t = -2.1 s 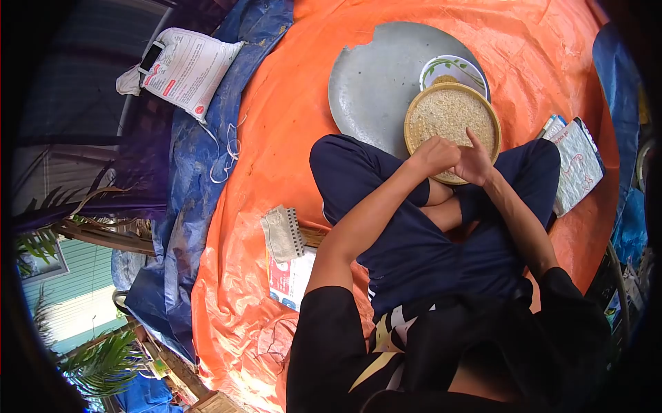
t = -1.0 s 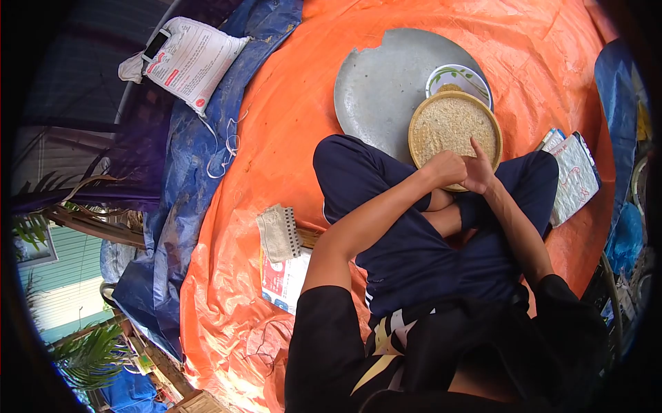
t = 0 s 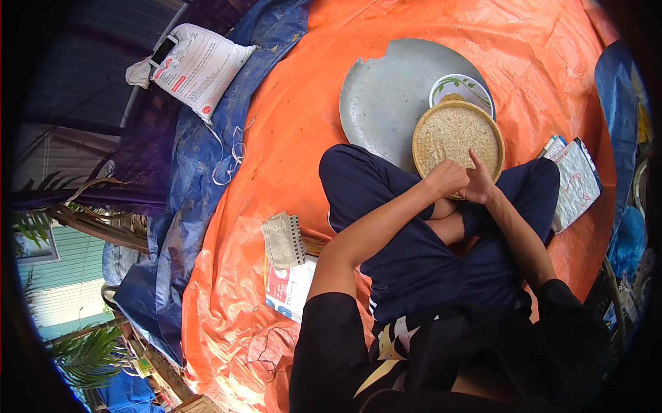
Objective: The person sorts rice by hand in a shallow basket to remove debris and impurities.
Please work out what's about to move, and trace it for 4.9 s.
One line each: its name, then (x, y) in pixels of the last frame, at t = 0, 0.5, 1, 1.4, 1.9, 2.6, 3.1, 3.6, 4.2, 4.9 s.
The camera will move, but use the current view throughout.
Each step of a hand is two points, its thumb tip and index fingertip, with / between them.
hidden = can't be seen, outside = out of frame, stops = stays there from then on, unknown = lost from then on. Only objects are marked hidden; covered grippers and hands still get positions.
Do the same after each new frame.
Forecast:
left hand: (457, 182)/(453, 182) (460, 179)/(455, 179) (459, 185)/(454, 185) (460, 184)/(456, 183) (459, 180)/(456, 178) (459, 180)/(455, 180) (460, 176)/(458, 175) (459, 173)/(463, 168) (464, 158)/(464, 161) (463, 159)/(463, 163)
right hand: (473, 147)/(441, 168) (478, 145)/(445, 164) (475, 148)/(443, 169) (476, 148)/(444, 168) (480, 145)/(446, 160) (477, 147)/(446, 162) (479, 145)/(447, 160) (480, 145)/(449, 162) (480, 142)/(447, 154) (483, 142)/(448, 154)

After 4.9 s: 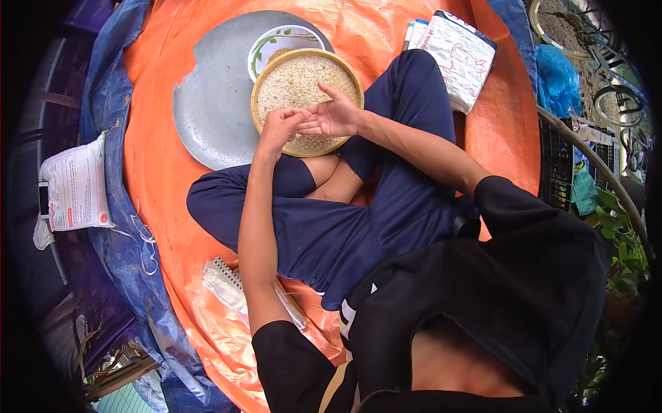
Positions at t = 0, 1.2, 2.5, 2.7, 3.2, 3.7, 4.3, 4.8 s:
left hand: (306, 114)/(310, 116) (269, 99)/(279, 94) (266, 111)/(270, 86) (260, 104)/(267, 98) (228, 111)/(235, 99) (262, 115)/(257, 93) (252, 104)/(263, 85) (259, 104)/(272, 83)
right hand: (320, 81)/(293, 116) (310, 90)/(301, 114) (310, 101)/(302, 86) (307, 106)/(296, 93) (307, 107)/(298, 96) (308, 109)/(299, 99) stops

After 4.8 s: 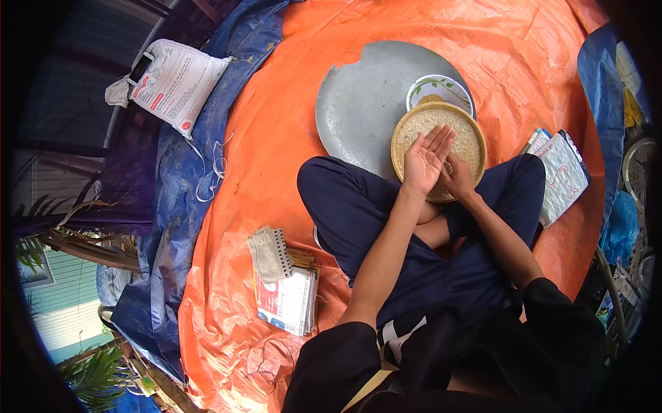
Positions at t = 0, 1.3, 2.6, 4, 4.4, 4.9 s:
left hand: (415, 133)/(435, 124) (425, 132)/(445, 131) (399, 144)/(383, 133) (426, 148)/(418, 133) (435, 154)/(423, 133) (430, 151)/(417, 131)
right hand: (441, 162)/(440, 152) (460, 150)/(440, 151) (481, 137)/(449, 135) (489, 136)/(459, 131) unknown

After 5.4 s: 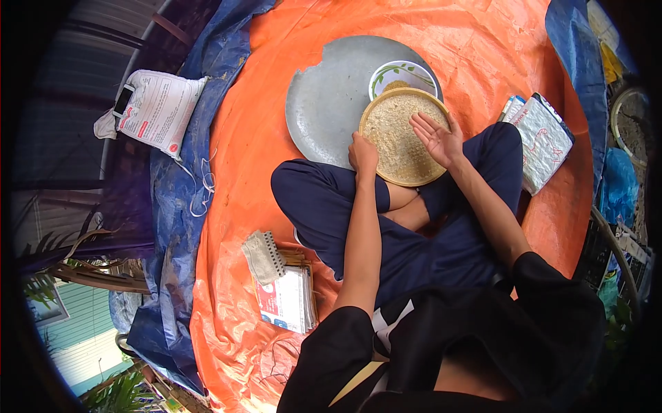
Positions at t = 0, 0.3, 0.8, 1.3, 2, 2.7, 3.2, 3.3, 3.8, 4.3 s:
shallow woven basket of rice: (407, 137) (404, 138) (405, 141) (395, 154) (392, 155) (396, 148) (386, 141) (386, 137) (373, 123) (397, 149)
left hand: (365, 136)/(360, 136) (360, 135)/(359, 135) (358, 136)/(357, 136) (351, 151)/(353, 150) (353, 159)/(347, 153) (354, 142)/(358, 146) (340, 138)/(343, 144) (340, 136)/(344, 143) (325, 137)/(333, 143) (349, 143)/(352, 150)
right hand: (450, 111)/(418, 114) (454, 109)/(421, 110) (459, 102)/(422, 100) (444, 104)/(409, 107) (432, 107)/(398, 116) (424, 114)/(394, 125) (432, 112)/(400, 121) (437, 114)/(404, 123) (444, 110)/(409, 116) (439, 110)/(410, 118)

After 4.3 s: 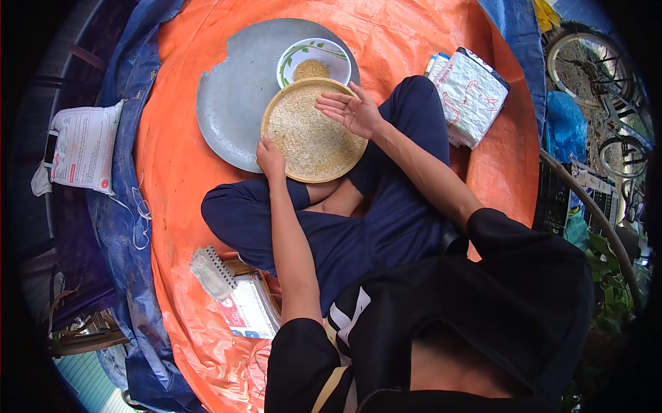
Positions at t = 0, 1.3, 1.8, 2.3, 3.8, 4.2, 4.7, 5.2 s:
left hand: (264, 135)/(269, 142) (287, 134)/(267, 138) (342, 153)/(308, 112) (368, 133)/(330, 107) (273, 148)/(269, 147) (268, 154)/(264, 155) (300, 127)/(296, 111) (332, 137)/(329, 133)
right hand: (352, 80)/(322, 95) (351, 85)/(324, 101) (361, 81)/(330, 93) (359, 79)/(330, 86) (363, 77)/(330, 85) (352, 82)/(322, 94) (354, 80)/(324, 91) (357, 79)/(327, 87)

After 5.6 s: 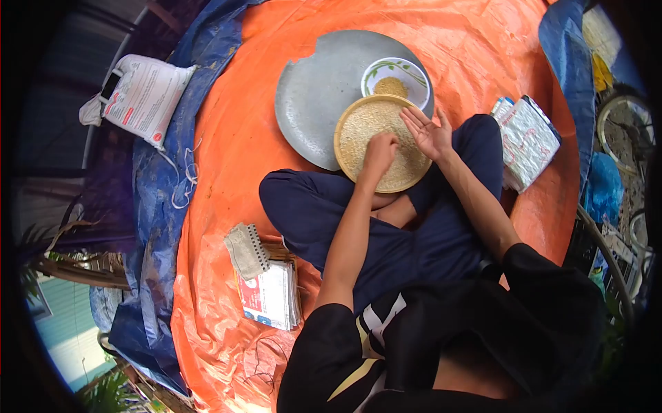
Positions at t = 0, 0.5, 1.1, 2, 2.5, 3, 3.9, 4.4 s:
left hand: (396, 144)/(396, 141) (377, 138)/(375, 135) (381, 139)/(380, 138) (377, 143)/(376, 141) (376, 143)/(376, 142) (375, 143)/(375, 140) (376, 135)/(380, 132) (378, 135)/(380, 131)

